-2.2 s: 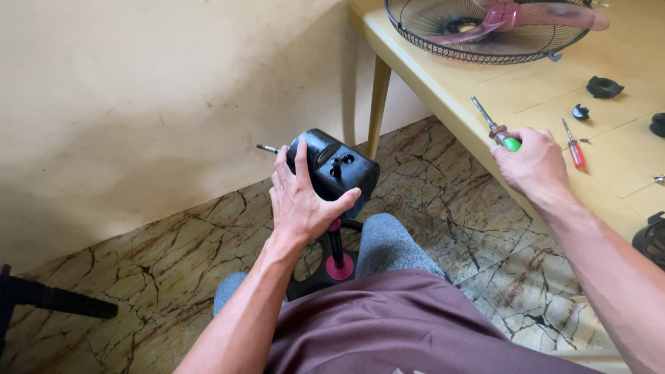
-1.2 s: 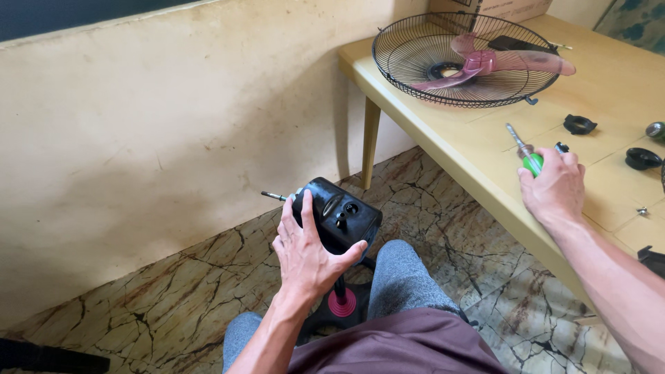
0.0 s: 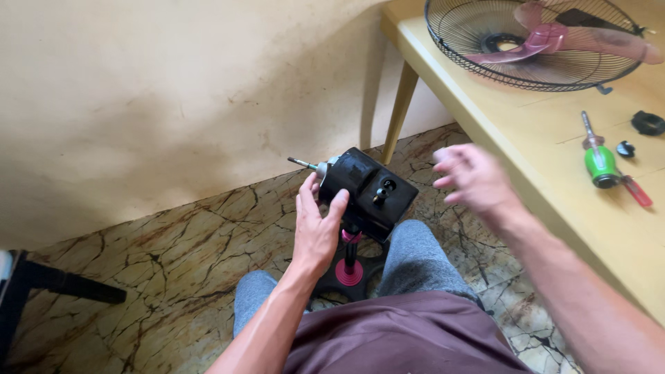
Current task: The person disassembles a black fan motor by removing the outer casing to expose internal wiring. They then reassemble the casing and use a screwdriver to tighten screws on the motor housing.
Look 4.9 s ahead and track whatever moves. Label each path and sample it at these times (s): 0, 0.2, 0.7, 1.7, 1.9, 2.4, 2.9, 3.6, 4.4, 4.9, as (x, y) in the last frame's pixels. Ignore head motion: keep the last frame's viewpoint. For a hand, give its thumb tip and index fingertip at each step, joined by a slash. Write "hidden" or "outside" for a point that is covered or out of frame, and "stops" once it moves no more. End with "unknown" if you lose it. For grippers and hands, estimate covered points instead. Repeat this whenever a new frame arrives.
black fan motor on pedestal stand: (366, 192) (365, 196) (362, 199) (306, 206) (324, 213) (315, 220) (322, 203) (327, 189) (310, 202) (307, 203)
left hand: (343, 195)/(316, 174) (321, 173)/(331, 182) (324, 160)/(339, 169) (256, 164)/(277, 179) (272, 216)/(274, 215) (295, 226)/(302, 221) (291, 188)/(317, 209) (278, 138)/(299, 168) (266, 195)/(273, 202) (257, 196)/(264, 190)
right hand: (443, 154)/(442, 155) (392, 185)/(392, 183) (393, 191)/(391, 197) (347, 166)/(341, 177) (308, 143)/(307, 163) (292, 174)/(290, 187) (332, 146)/(327, 160) (371, 162)/(357, 171) (352, 173)/(353, 179) (357, 175)/(355, 170)

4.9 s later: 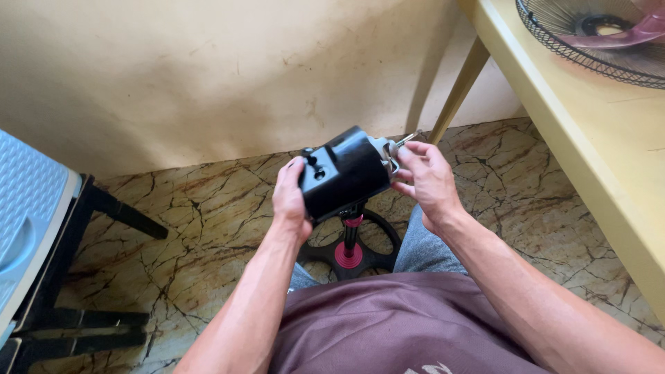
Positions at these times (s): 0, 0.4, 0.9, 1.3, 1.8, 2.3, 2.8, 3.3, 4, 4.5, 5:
black fan motor on pedestal stand: (345, 173) (348, 177) (345, 182) (336, 169) (348, 175) (342, 179) (350, 188) (343, 180) (337, 167) (338, 165) (346, 155)
left hand: (296, 159)/(304, 155) (303, 165)/(300, 163) (295, 170)/(302, 178) (294, 145)/(312, 151) (295, 163)/(304, 172) (291, 170)/(305, 177) (343, 209)/(290, 174) (333, 202)/(300, 166) (313, 172)/(298, 147) (320, 172)/(299, 140) (323, 141)/(310, 126)
right hand: (401, 152)/(399, 148) (397, 162)/(391, 166) (398, 150)/(385, 159) (394, 155)/(380, 166) (390, 173)/(381, 175) (388, 184)/(377, 174) (374, 186)/(369, 185) (375, 191)/(370, 182) (397, 173)/(416, 143) (390, 192)/(392, 152) (373, 195)/(400, 167)

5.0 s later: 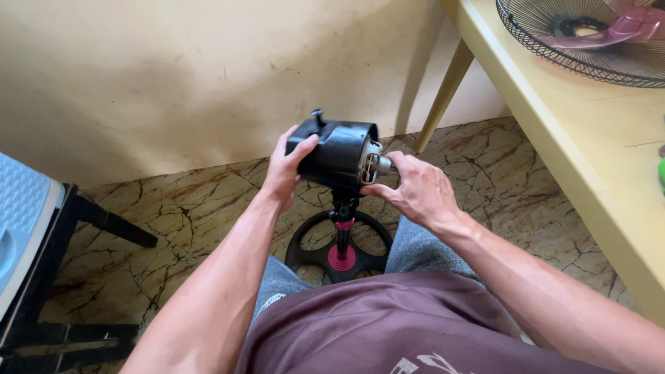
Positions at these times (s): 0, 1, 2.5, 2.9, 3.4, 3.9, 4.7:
black fan motor on pedestal stand: (335, 154) (332, 166) (337, 168) (337, 168) (332, 168) (331, 164) (325, 167)
left hand: (311, 141)/(298, 126) (332, 198)/(281, 144) (338, 197)/(296, 142) (339, 195)/(298, 141) (327, 183)/(303, 132) (307, 151)/(305, 135) (300, 151)/(302, 140)
right hand: (363, 192)/(388, 163) (389, 175)/(397, 126) (388, 191)/(395, 156) (388, 192)/(397, 159) (377, 196)/(398, 170) (367, 197)/(395, 180) (367, 202)/(384, 167)

